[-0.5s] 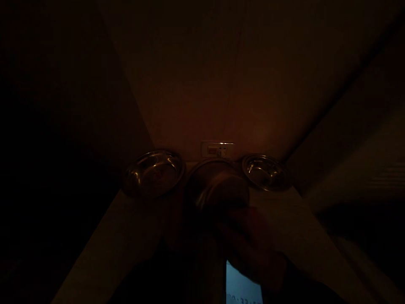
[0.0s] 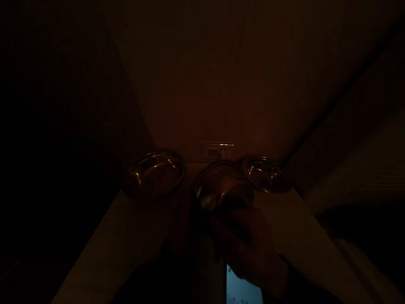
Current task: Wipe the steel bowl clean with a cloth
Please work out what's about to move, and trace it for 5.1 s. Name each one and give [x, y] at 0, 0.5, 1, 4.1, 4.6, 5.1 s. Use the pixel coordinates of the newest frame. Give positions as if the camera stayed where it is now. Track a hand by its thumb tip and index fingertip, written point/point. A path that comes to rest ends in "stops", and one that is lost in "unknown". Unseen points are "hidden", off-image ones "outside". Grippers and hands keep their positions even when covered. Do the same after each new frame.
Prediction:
round steel bowl: hidden hidden [224, 202] [218, 202] [216, 201] [214, 200]
dark cloth: [228, 216] [239, 209] [245, 212] [256, 213] [254, 206] [250, 206]
right hand: [225, 227]/[215, 216] [237, 214]/[230, 196] [245, 208]/[237, 189] [250, 194]/[245, 178] [252, 197]/[244, 176] [253, 205]/[244, 184]

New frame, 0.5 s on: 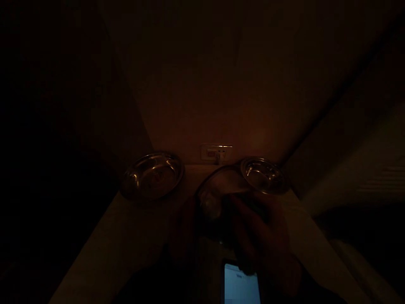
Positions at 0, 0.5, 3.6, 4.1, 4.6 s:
round steel bowl: hidden [223, 204] [217, 204] [215, 203] [213, 202]
dark cloth: [238, 211] [244, 214] [254, 215] [252, 208] [249, 208]
right hand: [236, 216]/[229, 199] [243, 210]/[236, 192] [249, 196]/[243, 180] [250, 199]/[243, 178] [252, 207]/[243, 186]

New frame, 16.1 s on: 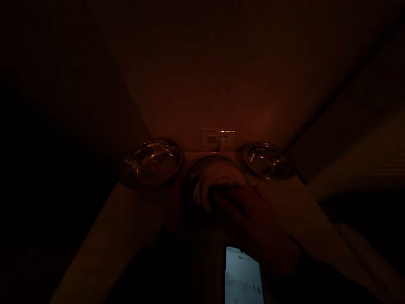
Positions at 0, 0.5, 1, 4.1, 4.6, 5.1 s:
dark cloth: [223, 201] [221, 205] [224, 200] [238, 188] [237, 189] [241, 189]
right hand: [223, 209]/[215, 194] [223, 218]/[213, 204] [223, 217]/[216, 204] [236, 195]/[231, 184] [238, 194]/[231, 185] [243, 199]/[239, 186]

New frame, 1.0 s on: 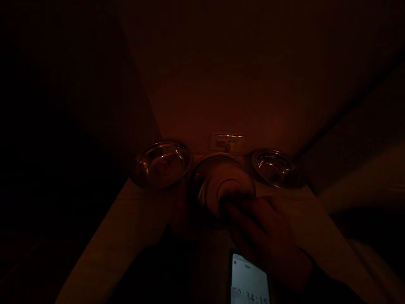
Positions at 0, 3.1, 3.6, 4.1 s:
dark cloth: [233, 205] [247, 194] [246, 195] [251, 196]
right hand: [232, 223]/[225, 209] [245, 201]/[240, 189] [247, 200]/[240, 190] [252, 205]/[249, 192]

